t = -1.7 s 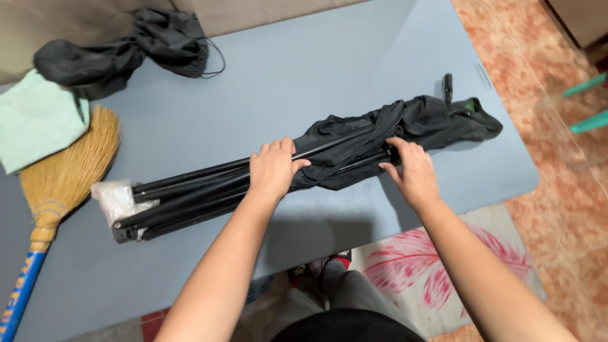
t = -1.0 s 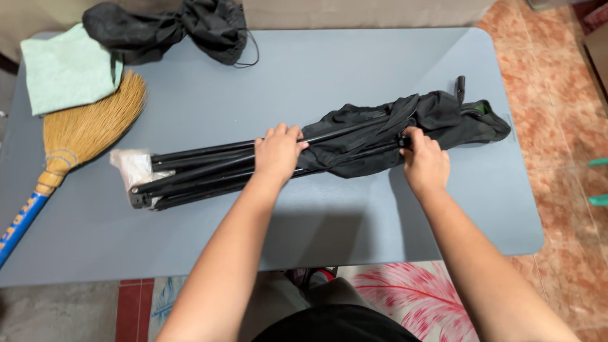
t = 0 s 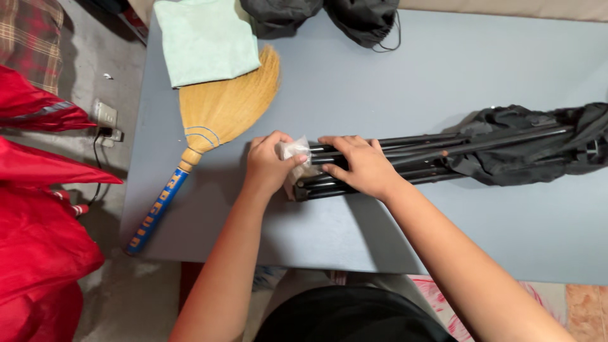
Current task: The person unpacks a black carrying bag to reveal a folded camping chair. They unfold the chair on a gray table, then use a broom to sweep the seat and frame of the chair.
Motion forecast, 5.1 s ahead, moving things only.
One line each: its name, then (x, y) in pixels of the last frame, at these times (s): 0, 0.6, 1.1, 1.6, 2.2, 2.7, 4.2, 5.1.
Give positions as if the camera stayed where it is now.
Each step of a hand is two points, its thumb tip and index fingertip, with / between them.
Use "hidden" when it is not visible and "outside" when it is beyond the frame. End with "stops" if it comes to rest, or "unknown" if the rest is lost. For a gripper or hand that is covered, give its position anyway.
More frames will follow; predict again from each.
black folding camping chair: (465, 157) (464, 160) (466, 157) (464, 156) (482, 155) stops
crumpled clear plastic bag: (297, 160) (281, 154) (260, 153) (259, 132) (331, 63) outside outside outside
straw broom with blue handle: (196, 149) (196, 149) (196, 149) (196, 149) (196, 149) (196, 149) (199, 138) (326, 71)
left hand: (303, 158)/(287, 142) (274, 144)/(262, 138) (238, 137)/(228, 131) (231, 115)/(224, 104) (248, 90)/(248, 75) (256, 131)/(242, 85) (230, 102)/(241, 86) outside
right hand: (329, 167)/(324, 141) (330, 163)/(330, 136) (336, 166)/(331, 139) (327, 162)/(325, 136) (336, 72)/(355, 38) outside (293, 37)/(290, 11) (337, 106)/(326, 99)

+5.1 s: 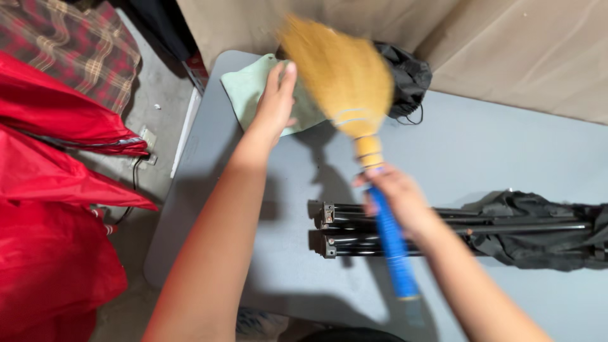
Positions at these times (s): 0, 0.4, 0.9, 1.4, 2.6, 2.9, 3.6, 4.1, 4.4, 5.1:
black folding camping chair: (494, 230) (494, 230) (494, 230) (494, 230) (463, 235) (481, 240) (484, 251) (490, 245) (500, 240) (505, 248)
straw broom with blue handle: (366, 143) (456, 169) (331, 186) (290, 198) (419, 184) (481, 238) (589, 288) outside outside outside
mint green cloth: (261, 95) (272, 99) (268, 77) (209, 89) (244, 121) stops
left hand: (291, 75)/(284, 70) (271, 155)/(262, 129) (218, 102)/(219, 107) (146, 112)/(143, 109) (374, 250)/(385, 212) (374, 262)/(382, 225) (486, 278)/(476, 246) (522, 264)/(508, 239) (548, 263)/(548, 234) (587, 267)/(574, 242)
right hand: (371, 172)/(360, 163) (463, 212)/(476, 175) (341, 213)/(343, 198) (327, 229)/(312, 183) (446, 203)/(444, 195) (522, 258)/(514, 241) (558, 326)/(557, 306) outside outside outside

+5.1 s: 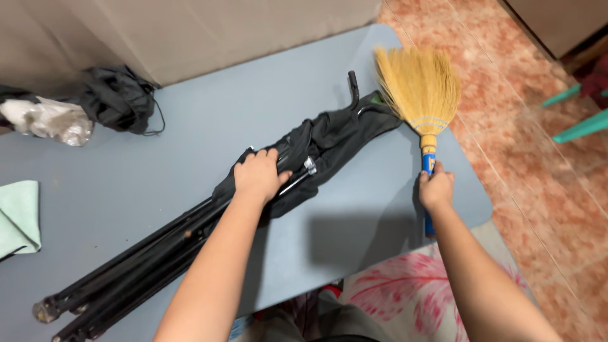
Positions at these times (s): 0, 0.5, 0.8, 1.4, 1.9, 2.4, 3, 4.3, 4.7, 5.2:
black folding camping chair: (247, 195) (239, 186) (237, 188) (99, 159) outside outside outside (85, 165) (9, 196) (52, 182)
straw broom with blue handle: (428, 140) (430, 136) (415, 165) stops
left hand: (290, 175)/(273, 159) (273, 163)/(261, 148) (275, 155)/(259, 134) (68, 126)/(58, 97) outside outside outside outside outside outside
right hand: (422, 171)/(435, 161) (416, 168)/(434, 146) (316, 172)/(311, 152) (196, 126)/(196, 93) (38, 83)/(14, 28) (53, 114)/(50, 67) (85, 140)/(117, 67) (255, 76)/(264, 56) (214, 204)/(199, 168) (246, 143)/(227, 160)

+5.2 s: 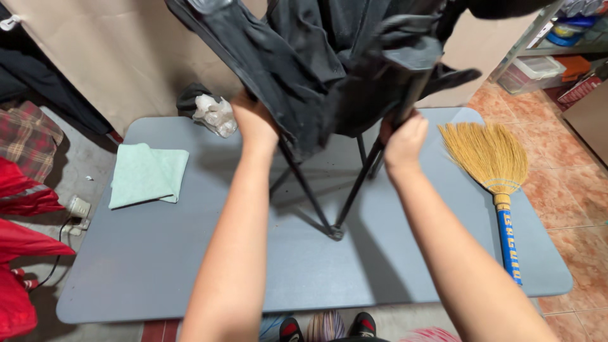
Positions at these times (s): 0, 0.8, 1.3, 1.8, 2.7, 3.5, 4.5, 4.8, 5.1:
black folding camping chair: (337, 81) (370, 78) (368, 76) (369, 92) (374, 96) (373, 88) (387, 92) (376, 99) (374, 103)
left hand: (269, 81)/(272, 83) (283, 95)/(242, 54) (282, 48)/(282, 40) (284, 101)/(283, 71) (288, 124)/(300, 86) (270, 45)/(231, 52) (242, 124)/(231, 132) (249, 118)/(232, 119) (337, 152)/(318, 129)
right hand: (415, 108)/(393, 118) (452, 134)/(471, 123) (386, 91)/(383, 67) (413, 115)/(434, 117) (432, 118)/(444, 117) (475, 88)/(488, 88) (489, 128)/(498, 124) (474, 131)/(484, 129) (463, 155)/(463, 147)

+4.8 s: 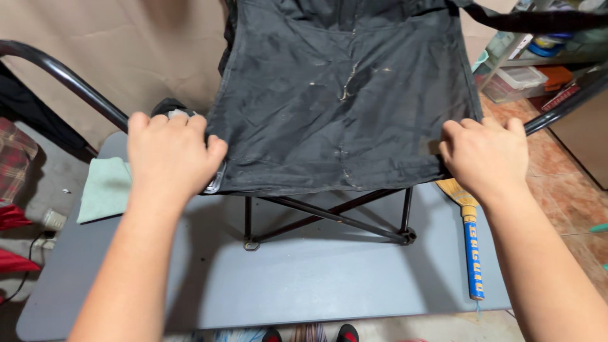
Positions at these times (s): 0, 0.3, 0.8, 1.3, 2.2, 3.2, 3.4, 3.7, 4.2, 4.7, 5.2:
black folding camping chair: (344, 112) (345, 120) (297, 39) stops
straw broom with blue handle: (468, 210) (468, 210) (468, 210) (477, 208) (498, 248) hidden hidden (455, 86) outside (278, 31) outside
left hand: (213, 137)/(196, 138) (303, 168)/(283, 145) (379, 223)/(404, 192) (390, 275)/(410, 240) (419, 261)/(436, 230) (393, 269)/(374, 217) (351, 236)/(317, 176) (297, 98)/(286, 76) (213, 77)/(196, 51) (212, 71)/(204, 58) (213, 80)/(207, 65)
right hand: (445, 141)/(455, 138) (433, 166)/(431, 158) (445, 229)/(426, 209) (454, 260)/(467, 234) (438, 260)/(433, 262) (384, 252)/(394, 239) (415, 156)/(419, 151) (451, 9)/(422, 22) outside (313, 38)/(330, 42) (400, 16)/(421, 15)

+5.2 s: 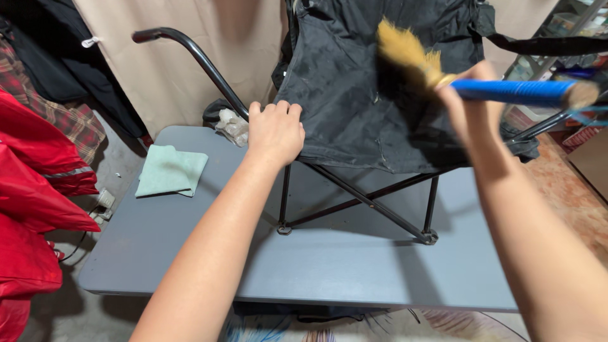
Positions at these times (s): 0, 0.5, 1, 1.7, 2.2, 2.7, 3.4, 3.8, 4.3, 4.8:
straw broom with blue handle: (445, 84) (456, 63) (445, 112) (478, 91) (419, 55) (502, 88) (483, 80) (413, 139) (472, 50) (421, 121)
left hand: (298, 125)/(294, 114) (296, 130)/(293, 120) (300, 132)/(298, 124) (292, 130)/(282, 120) (291, 129)/(279, 122) (356, 164)/(343, 144) (367, 196)/(365, 188) (363, 191)/(366, 181) (361, 138)/(372, 106) (362, 123)/(382, 97)
right hand: (440, 86)/(456, 86) (466, 66)/(477, 57) (463, 123)/(447, 112) (509, 97)/(516, 101) (443, 92)/(436, 61) (532, 123)/(516, 87) (514, 101)/(513, 87) (459, 149)/(449, 134) (502, 69)/(513, 65) (465, 131)/(467, 109)

